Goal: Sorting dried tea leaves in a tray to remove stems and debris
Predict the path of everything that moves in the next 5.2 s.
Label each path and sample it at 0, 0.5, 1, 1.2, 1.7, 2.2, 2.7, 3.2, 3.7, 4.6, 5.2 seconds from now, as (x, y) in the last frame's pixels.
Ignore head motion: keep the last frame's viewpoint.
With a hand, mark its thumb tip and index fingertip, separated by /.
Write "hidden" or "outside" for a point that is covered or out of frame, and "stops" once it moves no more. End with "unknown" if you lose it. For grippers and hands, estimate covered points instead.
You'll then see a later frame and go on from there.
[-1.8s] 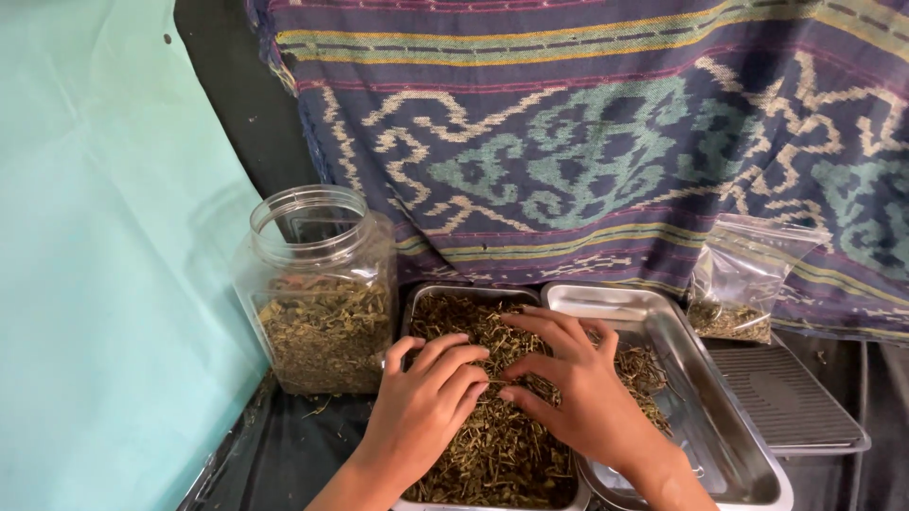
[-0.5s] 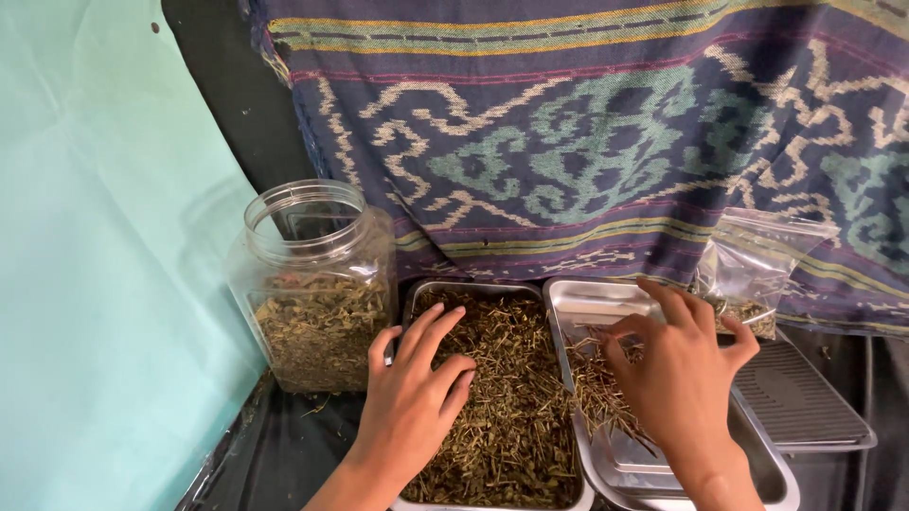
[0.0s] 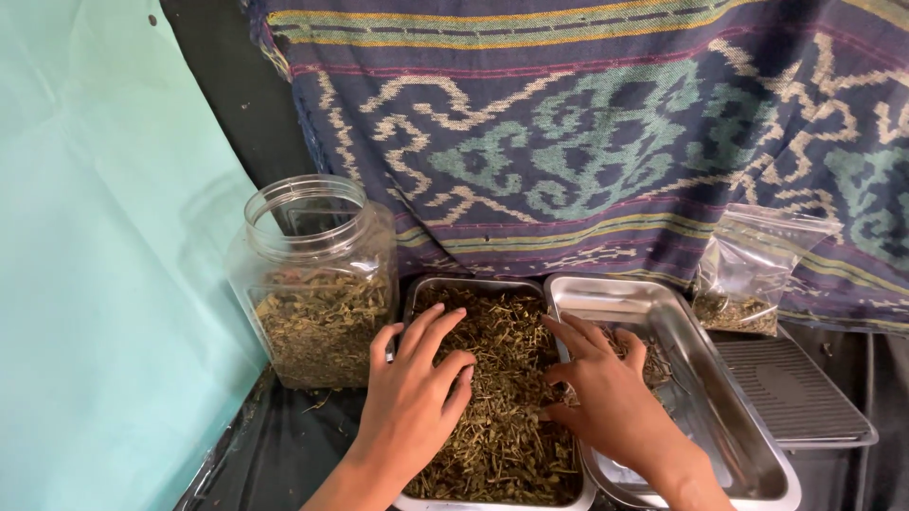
left hand: (469, 371)/(468, 367) (467, 370)/(466, 365) (468, 372)/(468, 367) (472, 375)/(472, 370) (478, 386)/(476, 386) (490, 386)/(487, 373) (472, 375)/(474, 373) (481, 379)/(481, 372) (476, 378)/(476, 379) (501, 400)/(502, 373) (485, 387)/(481, 376)
right hand: (543, 421)/(549, 400) (530, 373)/(526, 369) (528, 426)/(530, 428) (540, 398)/(537, 403) (569, 368)/(574, 363) (522, 379)/(522, 377) (562, 373)/(564, 363) (533, 380)/(536, 379) (555, 363)/(547, 343) (510, 386)/(506, 389) (521, 381)/(510, 378)

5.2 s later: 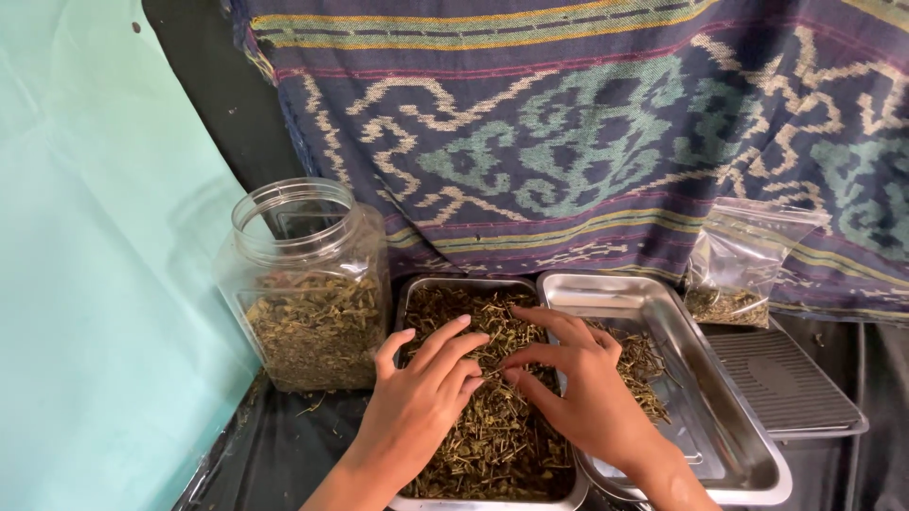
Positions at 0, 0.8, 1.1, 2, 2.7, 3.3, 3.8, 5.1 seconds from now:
left hand: (477, 384)/(472, 373) (469, 382)/(477, 373) (469, 381)/(472, 375) (472, 394)/(453, 397) (474, 388)/(469, 391) stops
right hand: (511, 377)/(501, 375) (579, 339)/(576, 338) (583, 352)/(583, 356) (517, 376)/(512, 377) (519, 370)/(513, 367) (531, 369)/(522, 366) (592, 347)/(587, 336) (518, 410)/(515, 409)

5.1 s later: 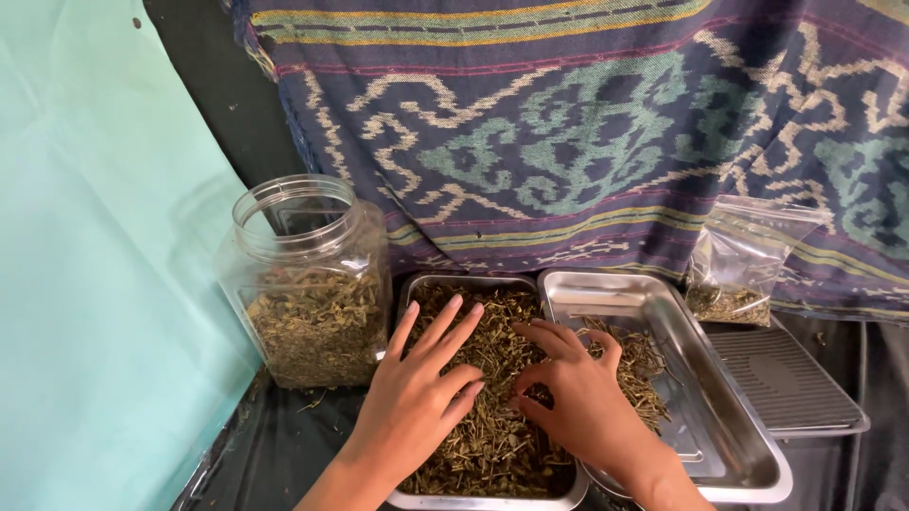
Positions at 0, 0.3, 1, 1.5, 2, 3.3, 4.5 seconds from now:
thin dried tea stem: hidden hidden hidden (495, 381) (491, 377) (603, 326) hidden
left hand: (480, 388)/(475, 384) (492, 398)/(496, 364) (481, 392)/(490, 389) (474, 383)/(474, 381) (477, 385)/(479, 378) (468, 372)/(463, 375) (452, 367)/(448, 379)
right hand: (518, 406)/(516, 405) (503, 393)/(510, 398) (505, 403)/(504, 408) (507, 397)/(497, 375) (500, 390)/(501, 388) (616, 331)/(618, 333) (551, 358)/(546, 350)

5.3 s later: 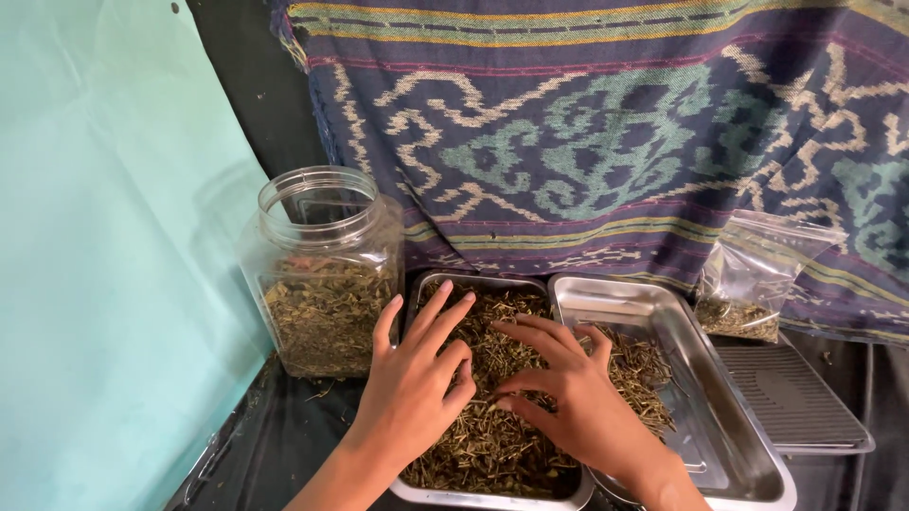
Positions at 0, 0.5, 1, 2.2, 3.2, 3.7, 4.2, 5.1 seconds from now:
left hand: (467, 363)/(460, 371) (507, 394)/(511, 365) (502, 383)/(508, 374) (432, 269)/(421, 267) (489, 371)/(496, 346) (501, 385)/(504, 366) (483, 367)/(484, 363) (480, 365)/(476, 361)
right hand: (499, 407)/(500, 405) (512, 379)/(505, 377) (507, 382)/(493, 379) (539, 347)/(526, 346) (518, 371)/(512, 365) (513, 377)/(500, 376) (534, 369)/(527, 363) (498, 392)/(497, 385)

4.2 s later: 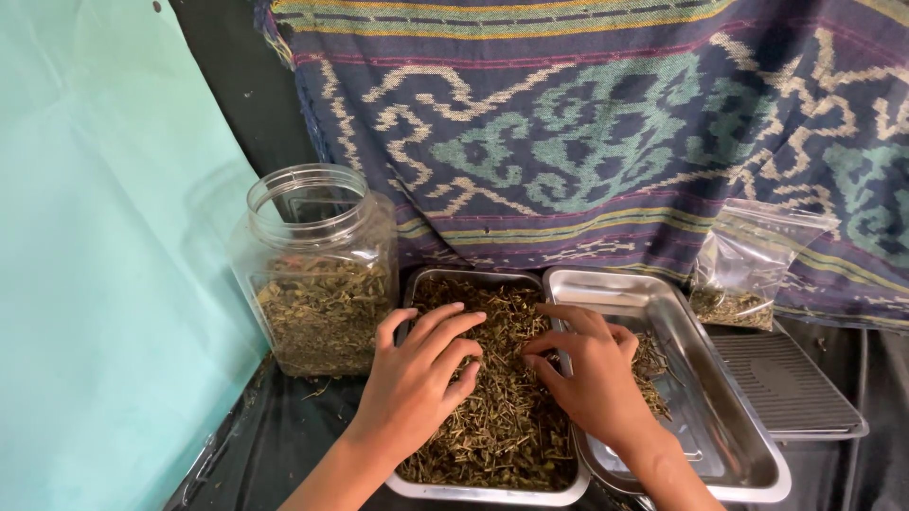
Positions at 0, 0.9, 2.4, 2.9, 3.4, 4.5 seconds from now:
small dried tea leaf: hidden hidden (509, 376) (503, 379) (481, 346) hidden
left hand: (476, 363)/(476, 359) (473, 361)/(469, 357) (505, 390)/(512, 368) (502, 388)/(497, 381) (482, 348)/(476, 339) (462, 355)/(460, 335)
right hand: (528, 363)/(521, 358) (492, 388)/(491, 380) (505, 380)/(499, 379) (506, 379)/(502, 385) (516, 353)/(500, 353) (525, 347)/(504, 350)

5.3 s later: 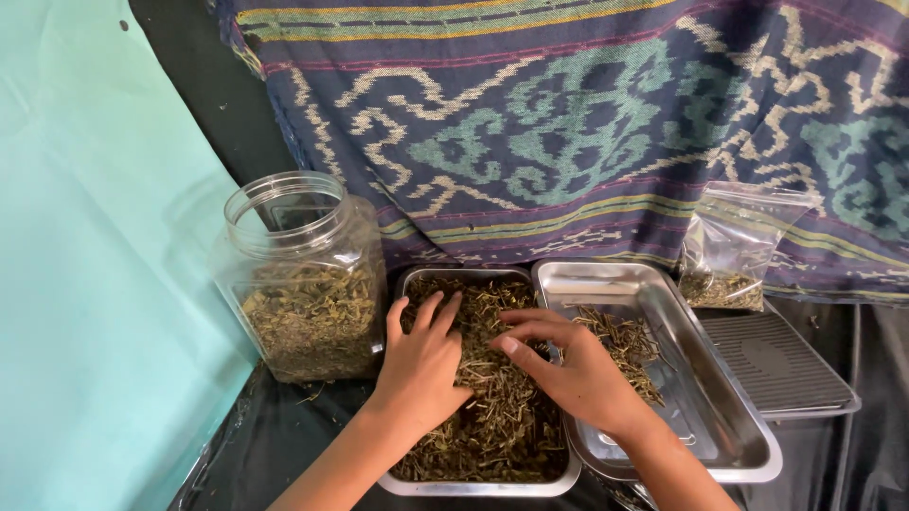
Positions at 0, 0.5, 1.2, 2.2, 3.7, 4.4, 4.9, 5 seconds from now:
left hand: (470, 394)/(449, 358) (501, 475)/(484, 317) (503, 412)/(484, 356) (459, 360)/(456, 360) (471, 366)/(466, 365) (473, 366)/(470, 368) stops
right hand: (504, 344)/(487, 345) (508, 343)/(503, 336) (514, 339)/(507, 335) (505, 368)/(501, 363) (499, 360)/(493, 354) (596, 303)/(599, 305) (490, 370)/(487, 367) (490, 368)/(490, 367)

